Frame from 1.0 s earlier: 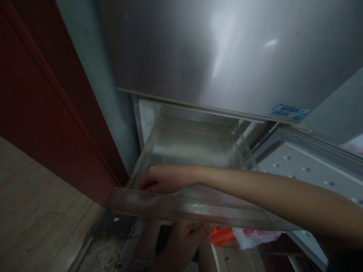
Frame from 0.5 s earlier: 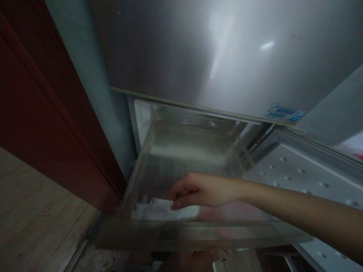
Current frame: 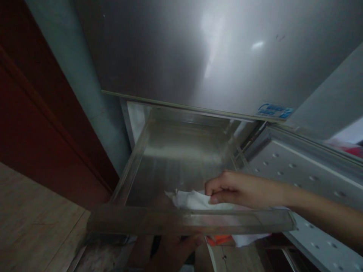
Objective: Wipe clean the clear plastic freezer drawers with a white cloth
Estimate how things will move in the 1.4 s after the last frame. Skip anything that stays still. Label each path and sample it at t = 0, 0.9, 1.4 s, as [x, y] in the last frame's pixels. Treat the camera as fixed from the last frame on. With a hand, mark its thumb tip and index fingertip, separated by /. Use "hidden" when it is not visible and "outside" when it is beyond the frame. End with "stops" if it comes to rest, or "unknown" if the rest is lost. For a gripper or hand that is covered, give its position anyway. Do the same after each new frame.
white cloth: [196, 202] [140, 195] [229, 199]
left hand: [201, 232]/[205, 238] [195, 226]/[198, 227] [192, 225]/[191, 230]
right hand: [207, 202]/[219, 210] [156, 201]/[164, 203] [247, 202]/[261, 216]

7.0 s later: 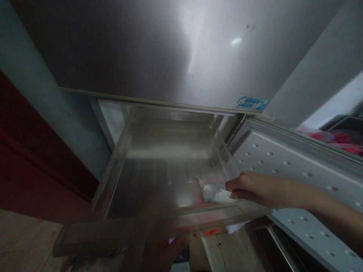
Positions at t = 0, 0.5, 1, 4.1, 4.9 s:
white cloth: [217, 194] [194, 195] [214, 195] [166, 198] [220, 198]
left hand: [185, 228]/[188, 240] [181, 228]/[181, 234] [184, 231]/[185, 238] [182, 235]/[185, 242] [184, 233]/[187, 238]
right hand: [230, 194]/[234, 204] [202, 202]/[201, 212] [227, 197]/[230, 207] [180, 210]/[166, 220] [238, 199]/[243, 215]

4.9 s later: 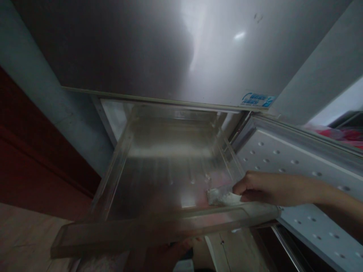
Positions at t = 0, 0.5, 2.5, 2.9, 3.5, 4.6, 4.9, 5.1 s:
white cloth: [224, 197] [219, 194] [103, 218] [112, 213] [124, 205] [117, 207] [149, 200] [183, 196]
left hand: [188, 233]/[191, 237] [190, 233]/[193, 239] [188, 233]/[193, 238] [187, 233]/[192, 238] [187, 233]/[191, 237] [188, 232]/[193, 227] [188, 231]/[191, 237] [188, 231]/[192, 232]
right hand: [243, 199]/[249, 215] [229, 195]/[227, 205] [130, 222]/[114, 235] unknown

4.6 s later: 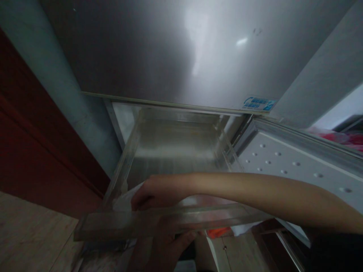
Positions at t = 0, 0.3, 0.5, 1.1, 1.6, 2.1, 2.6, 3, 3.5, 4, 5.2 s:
white cloth: [126, 201] [156, 196] [187, 194] [222, 194] [224, 193] [229, 188] [234, 183] [220, 195] [158, 195] [123, 207] [224, 196]
left hand: [192, 228]/[196, 224] [192, 227]/[195, 233] [192, 227]/[195, 228] [190, 226]/[194, 226] [190, 226]/[192, 228] [189, 227]/[192, 230] [191, 226]/[194, 228] stops
right hand: [139, 213]/[138, 219] [167, 204]/[163, 208] [202, 203]/[206, 213] [248, 200]/[253, 210] [242, 208]/[251, 220] unknown

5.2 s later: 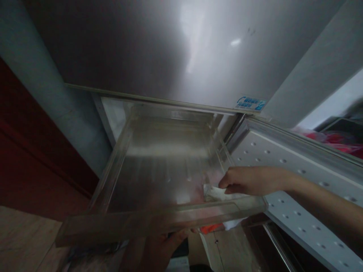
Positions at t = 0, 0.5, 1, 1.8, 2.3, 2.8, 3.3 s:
white cloth: [217, 193] [141, 197] [121, 203] [158, 198] [177, 195] [105, 216] [112, 216]
left hand: [186, 224]/[189, 226] [185, 225]/[188, 225] [184, 228]/[189, 224] [185, 231]/[192, 231] [185, 226]/[189, 221] [183, 227]/[188, 224] [187, 229]/[193, 234]
right hand: [227, 194]/[229, 204] [156, 203]/[149, 213] [141, 211]/[130, 221] unknown

